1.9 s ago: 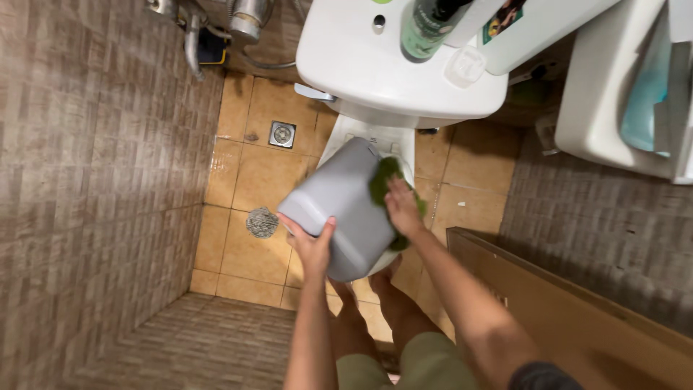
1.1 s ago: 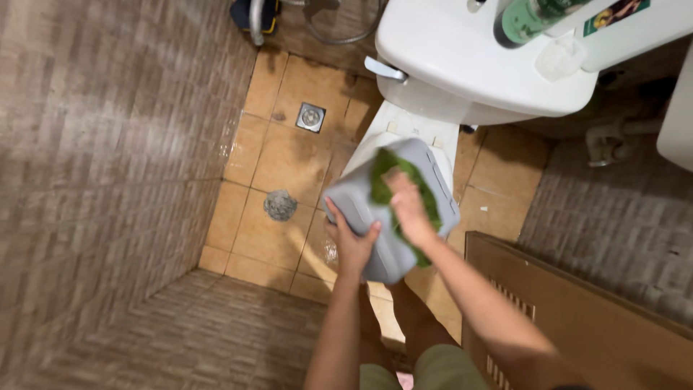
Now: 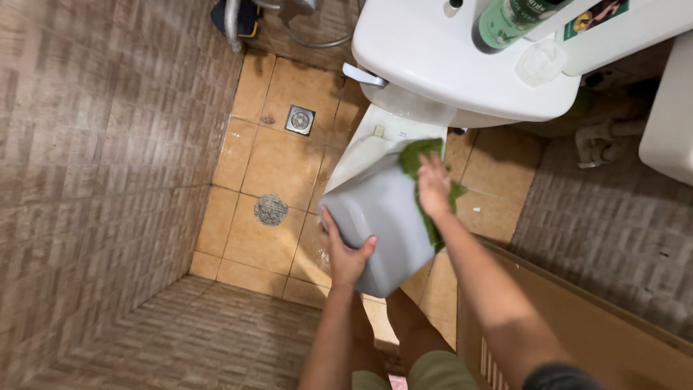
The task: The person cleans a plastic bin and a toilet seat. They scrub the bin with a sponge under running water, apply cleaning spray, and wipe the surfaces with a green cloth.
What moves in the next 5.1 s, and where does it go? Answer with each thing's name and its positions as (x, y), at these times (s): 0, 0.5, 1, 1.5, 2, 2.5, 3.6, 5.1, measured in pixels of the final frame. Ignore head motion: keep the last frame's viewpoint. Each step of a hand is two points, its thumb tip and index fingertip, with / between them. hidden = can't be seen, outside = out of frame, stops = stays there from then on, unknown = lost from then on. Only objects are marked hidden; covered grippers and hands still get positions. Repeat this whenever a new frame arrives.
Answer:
gray plastic bin: (381, 222) (396, 198) (393, 206) (396, 216) (401, 230) (400, 210) (347, 190) (376, 189)
green cloth: (429, 184) (462, 180) (431, 170) (442, 180) (444, 189) (467, 201) (405, 199) (380, 199)
left hand: (375, 239)/(320, 207) (399, 244)/(331, 187) (397, 255)/(337, 198) (398, 265)/(348, 207) (399, 282)/(367, 219) (383, 273)/(335, 209) (371, 215)/(300, 206) (378, 239)/(314, 199)
right hand: (423, 166)/(422, 154) (473, 177)/(466, 174) (421, 173)/(417, 160) (436, 174)/(426, 160) (422, 179)/(416, 166) (497, 161)/(485, 170) (395, 203)/(399, 184) (366, 223)/(350, 202)

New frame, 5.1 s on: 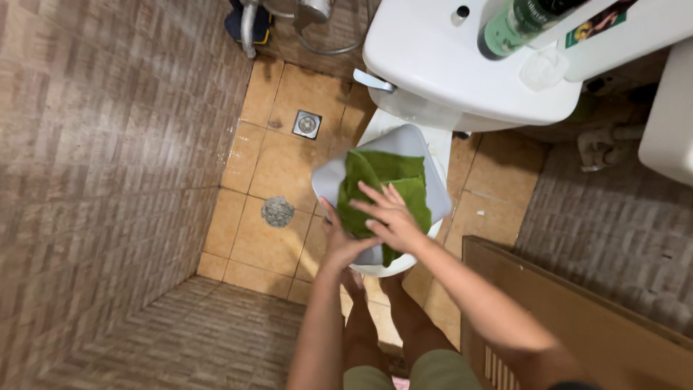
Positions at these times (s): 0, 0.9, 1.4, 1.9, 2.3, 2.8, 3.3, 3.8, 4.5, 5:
gray plastic bin: (381, 186) (382, 201) (397, 195) (428, 177) (393, 213) (412, 212) (390, 189) (393, 194) (413, 185) (422, 197)
green cloth: (386, 195) (427, 184) (457, 183) (404, 201) (427, 179) (468, 199) (450, 181) (458, 191) (421, 249) (396, 180)
left hand: (382, 236)/(320, 194) (385, 253)/(326, 204) (385, 240)/(319, 179) (398, 247)/(343, 185) (402, 253)/(346, 195) (395, 277)/(371, 205) (391, 252)/(367, 202) (387, 258)/(367, 211) (390, 215)/(371, 178) (382, 197)/(371, 173)
right hand: (371, 219)/(356, 197) (432, 155)/(431, 137) (481, 161)/(472, 159) (399, 220)/(389, 200) (396, 201)/(384, 180) (480, 151)/(482, 157) (440, 187)/(446, 163) (453, 183)/(470, 164) (398, 266)/(387, 250) (407, 181)/(400, 166)

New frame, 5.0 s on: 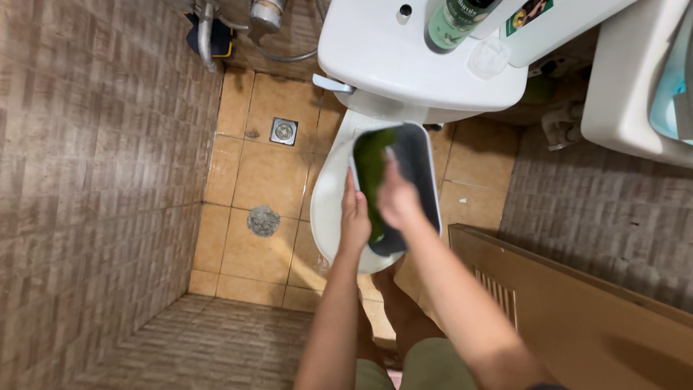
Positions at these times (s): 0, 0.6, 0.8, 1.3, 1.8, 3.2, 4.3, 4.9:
gray plastic bin: (398, 186) (401, 194) (399, 193) (401, 195) (421, 195) (403, 223) (399, 166) (392, 175)
green cloth: (374, 173) (366, 174) (382, 248) (380, 251) (394, 230) (372, 191) (391, 210) (391, 181)
left hand: (361, 190)/(349, 169) (363, 197)/(354, 175) (362, 197)/(353, 174) (370, 200)/(358, 169) (385, 180)/(376, 161) (359, 179)/(359, 169) (357, 181)/(356, 155) (353, 190)/(349, 161)
right hand: (383, 173)/(377, 160) (375, 165)/(358, 169) (378, 187)/(361, 199) (374, 209)/(359, 222) (372, 257)/(361, 230) (369, 199)/(356, 200) (380, 223)/(377, 223) (384, 185)/(382, 170)

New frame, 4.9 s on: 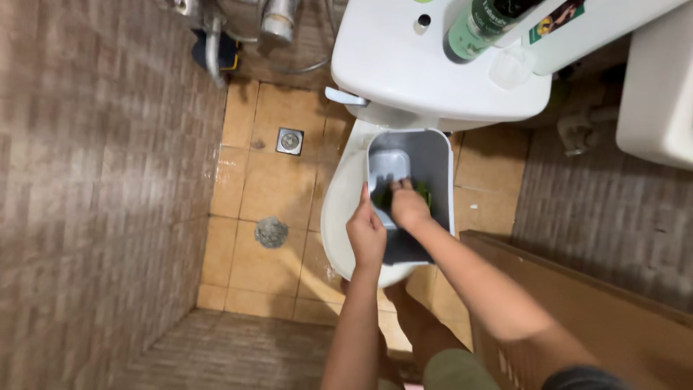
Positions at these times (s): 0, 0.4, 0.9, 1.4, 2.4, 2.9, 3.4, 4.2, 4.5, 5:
gray plastic bin: (412, 195) (414, 195) (412, 195) (421, 198) (410, 198) (410, 199) (405, 196) (394, 204) (397, 201) (421, 233)
green cloth: (406, 196) (381, 161) (384, 154) (395, 163) (387, 170) (383, 219) (397, 241) (428, 191) (449, 255) (479, 290)
left hand: (369, 211)/(365, 181) (366, 207)/(362, 177) (367, 209)/(362, 176) (367, 212)/(366, 178) (364, 211)/(357, 183) (375, 206)/(366, 189) (372, 218)/(364, 195) (364, 220)/(355, 195) (374, 223)/(364, 200) (469, 271)/(454, 247)
right hand: (399, 201)/(395, 185) (387, 184)/(389, 159) (377, 157)/(376, 152) (383, 175)/(388, 171) (381, 192)/(386, 179) (370, 218)/(365, 216) (408, 260)/(410, 261) (455, 214)/(436, 192) (461, 283)/(450, 256) (500, 288)/(492, 268)

